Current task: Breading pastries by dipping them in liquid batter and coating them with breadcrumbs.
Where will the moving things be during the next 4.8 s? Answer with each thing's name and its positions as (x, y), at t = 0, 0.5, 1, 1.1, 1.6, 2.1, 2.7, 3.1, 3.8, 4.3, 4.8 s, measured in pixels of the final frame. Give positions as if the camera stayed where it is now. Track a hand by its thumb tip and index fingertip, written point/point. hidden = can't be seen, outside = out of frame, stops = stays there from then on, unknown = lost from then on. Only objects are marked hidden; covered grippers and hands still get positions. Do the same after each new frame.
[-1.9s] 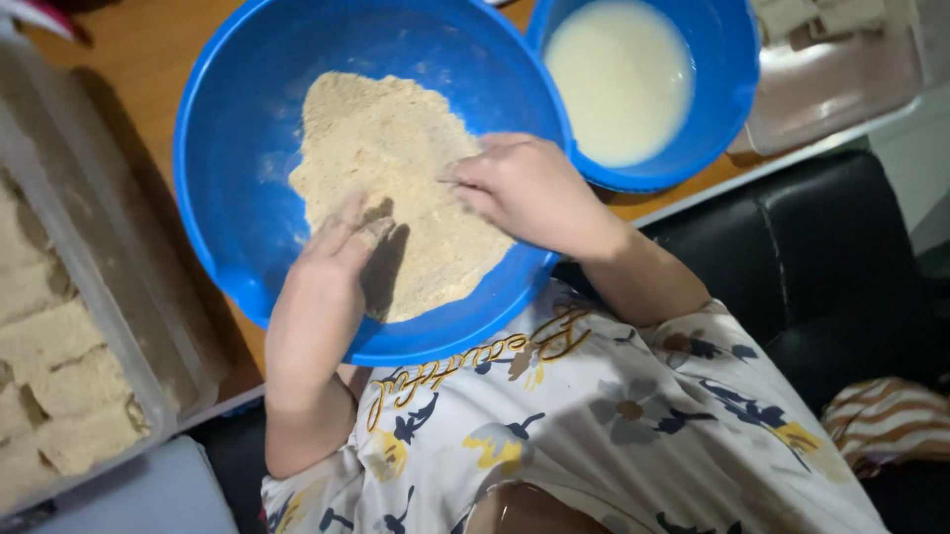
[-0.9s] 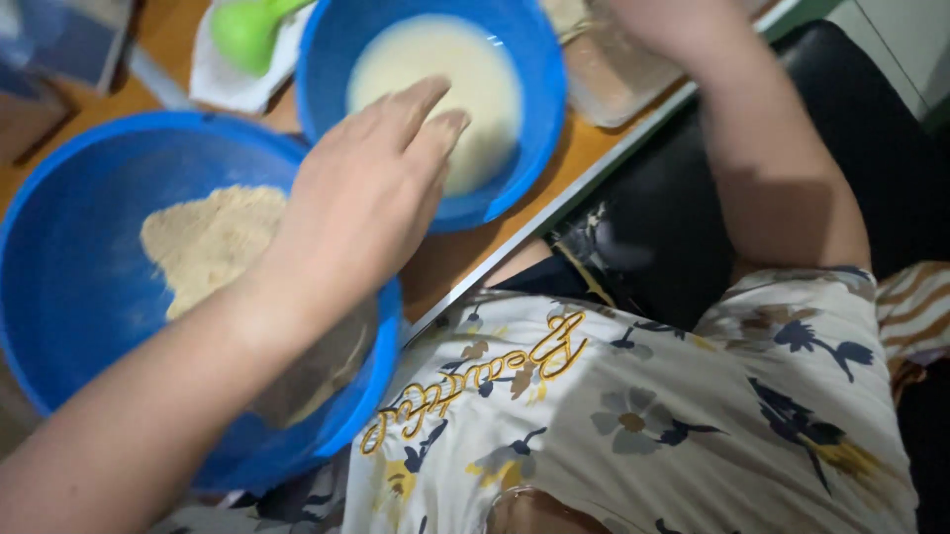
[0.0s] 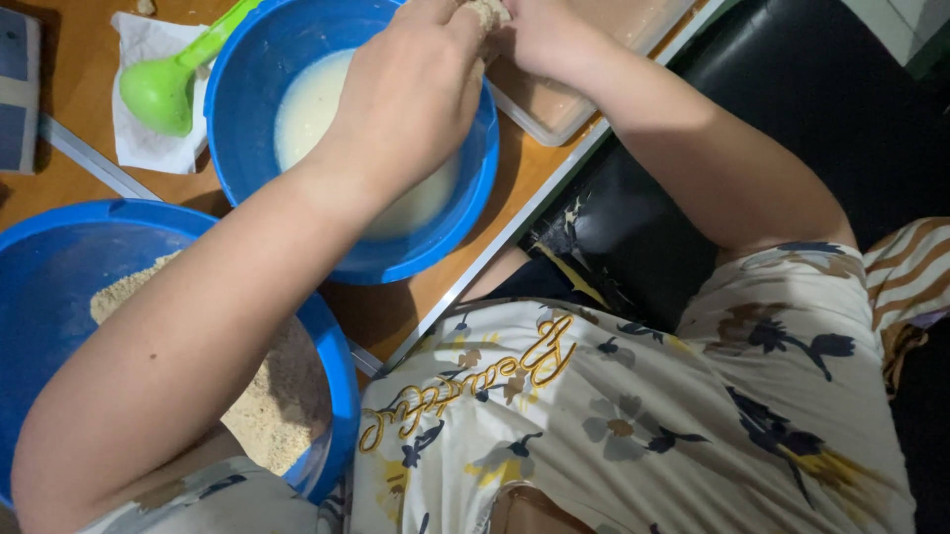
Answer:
rolled pastry: (488, 15) (494, 19) (442, 40) (403, 62) (380, 119) (383, 105) (349, 60) (341, 48) (347, 55) (343, 50) (360, 39)
left hand: (473, 60)/(485, 27) (463, 67)/(462, 37) (414, 70)/(421, 31) (385, 82)/(396, 46) (371, 139)/(354, 110) (376, 133)/(384, 125) (329, 73)/(331, 55) (317, 55)/(329, 32) (329, 45)/(324, 28) (336, 42)/(322, 29) (337, 41)/(355, 18)
right hand: (478, 40)/(478, 33) (516, 33)/(522, 33) (465, 22)/(460, 22) (431, 37)/(427, 35) (399, 108)/(371, 87) (399, 114)/(376, 91) (374, 55)/(360, 43) (375, 25)/(372, 30) (370, 43)/(354, 24) (362, 61)/(336, 27) (374, 26)/(373, 7)

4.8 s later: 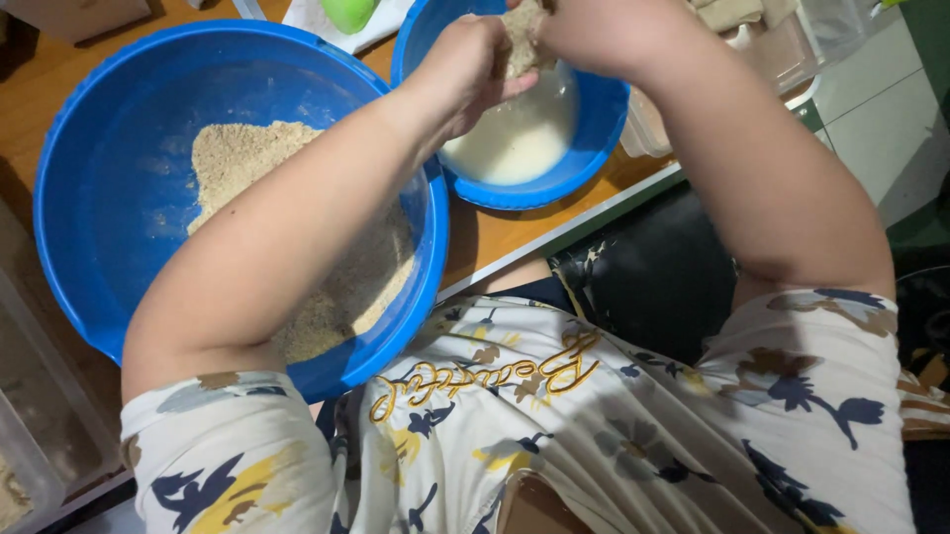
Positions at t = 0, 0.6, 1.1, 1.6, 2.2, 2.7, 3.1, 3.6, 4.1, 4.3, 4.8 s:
rolled pastry: (522, 37) (520, 33) (457, 26) (255, 201) (274, 200) (279, 206) (279, 206) hidden hidden hidden (292, 232)
left hand: (505, 31)/(525, 19) (504, 23)/(527, 18) (434, 33)/(448, 30) (223, 189)/(249, 191) (254, 206)/(224, 186) (214, 141)/(251, 164) (203, 169)/(220, 177) (201, 161)/(234, 181) (189, 178)/(199, 199) (237, 219)/(261, 220) (309, 290)/(269, 265)
right hand: (539, 31)/(541, 16) (544, 15)/(550, 15) (480, 18)/(466, 2) (265, 188)/(237, 176) (281, 172)/(258, 157) (234, 132)/(248, 154) (215, 146)/(238, 160) (246, 137)/(291, 156) (273, 148)/(305, 150) (303, 170)/(321, 192) (357, 248)/(357, 206)

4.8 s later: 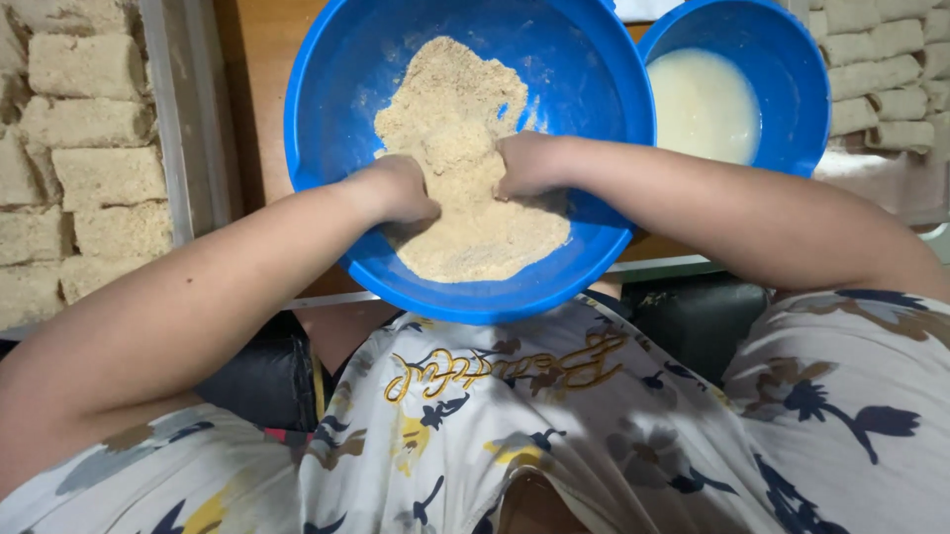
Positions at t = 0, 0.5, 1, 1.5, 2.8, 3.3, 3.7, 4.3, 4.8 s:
rolled pastry: (462, 163) (463, 115) hidden hidden hidden (429, 145) (433, 143) (437, 140) (446, 163)
left hand: (441, 221)/(409, 186) (451, 136)/(437, 133) (452, 146)/(423, 95) (471, 203)/(434, 132) (438, 237)/(422, 228) (418, 247)/(413, 240) (412, 244)/(407, 236) (416, 248)/(408, 229) (420, 234)/(408, 200)
right hand: (498, 204)/(507, 169) (497, 126)/(495, 113) (484, 157)/(454, 82) (469, 200)/(446, 123) (410, 80)/(420, 108) (440, 138)/(451, 135) (389, 147)/(399, 155) (429, 146)/(459, 138) (471, 198)/(423, 167)

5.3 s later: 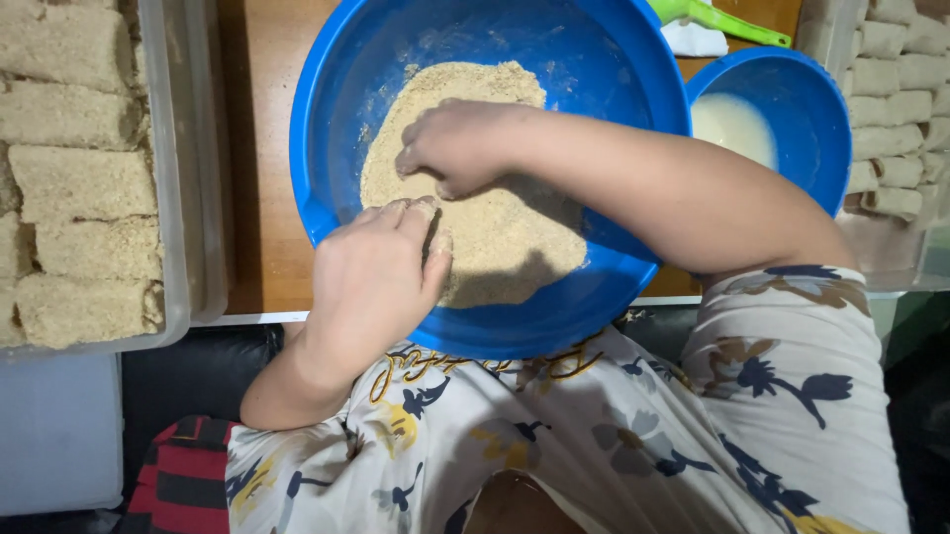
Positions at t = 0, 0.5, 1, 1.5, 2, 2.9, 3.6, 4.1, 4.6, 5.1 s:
rolled pastry: (442, 166) (482, 155) (461, 161) (461, 161) (461, 161) hidden (448, 148) (452, 144) (443, 118) (460, 124)
right hand: (448, 191)/(405, 173) (495, 130)/(465, 119) (533, 139)/(536, 107) (537, 84)/(543, 101) (508, 49)/(511, 75) (370, 126)/(405, 138) (462, 160)/(421, 132) (483, 170)/(447, 127) (469, 124)/(415, 80) (489, 130)/(439, 95)

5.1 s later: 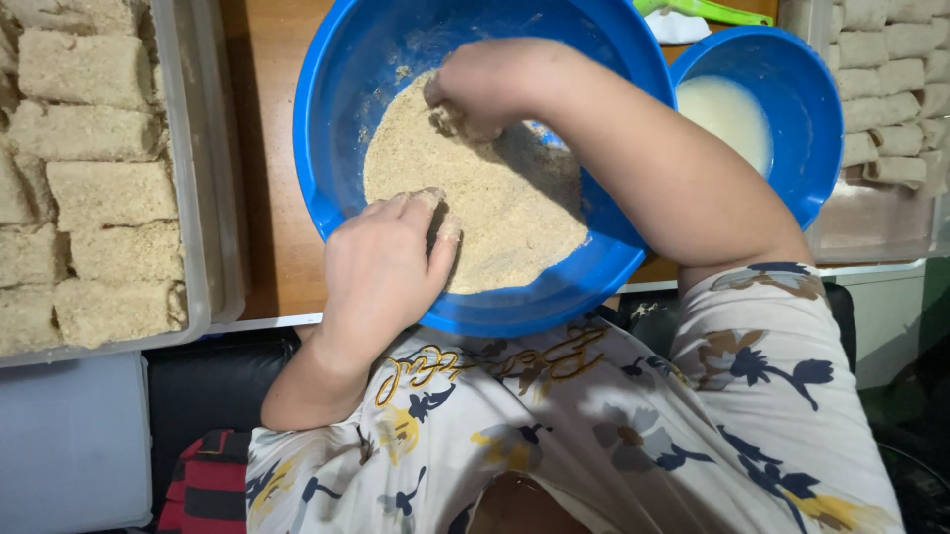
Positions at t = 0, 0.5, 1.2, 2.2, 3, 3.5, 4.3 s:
rolled pastry: (457, 119) (451, 123) (496, 124) (510, 142) (356, 67) outside outside
left hand: (454, 223)/(434, 199) (454, 221)/(434, 198) (479, 139)/(470, 89) (503, 151)/(492, 140) (355, 70)/(355, 53) unknown
right hand: (486, 130)/(438, 101) (474, 131)/(430, 106) (508, 104)/(486, 79) (525, 131)/(502, 118) (369, 42)/(348, 34) outside outside

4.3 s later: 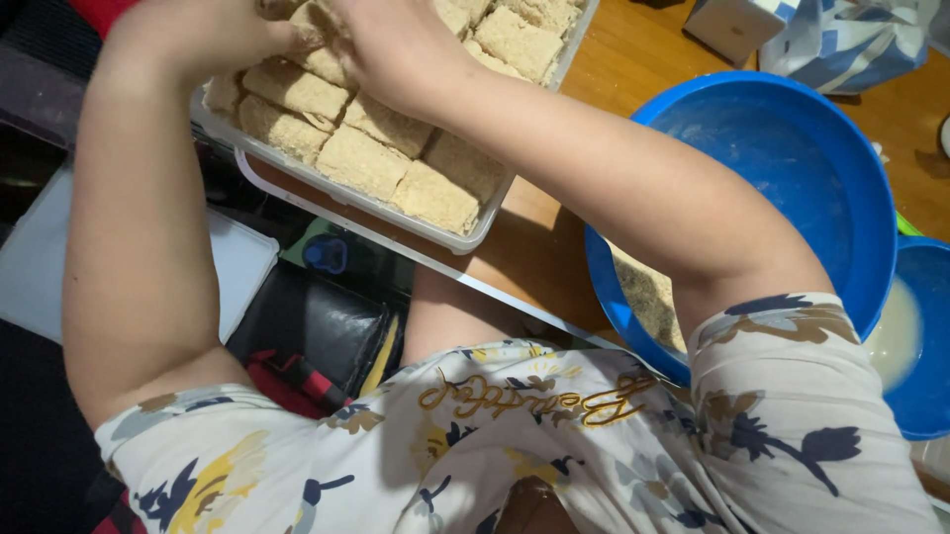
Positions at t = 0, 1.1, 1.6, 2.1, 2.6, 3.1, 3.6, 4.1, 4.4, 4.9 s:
rolled pastry: (319, 40) (361, 41) hidden hidden hidden hidden hidden hidden hidden hidden
left hand: (298, 38)/(289, 15) (317, 61)/(313, 12) (664, 260)/(726, 241) (692, 308)/(691, 299) (664, 298)/(706, 287) (681, 307)/(691, 294) (688, 313)/(688, 291) (685, 313)/(683, 286) (671, 303)/(681, 291) (665, 307)/(675, 300)
right hand: (330, 40)/(326, 10) (376, 16)/(360, 3) (822, 233)/(784, 205) (783, 323)/(767, 293) (726, 326)/(723, 312) (704, 348)/(701, 341) (761, 328)/(756, 309) (762, 322)/(760, 300) (782, 320)/(774, 298) (782, 323)/(773, 294)

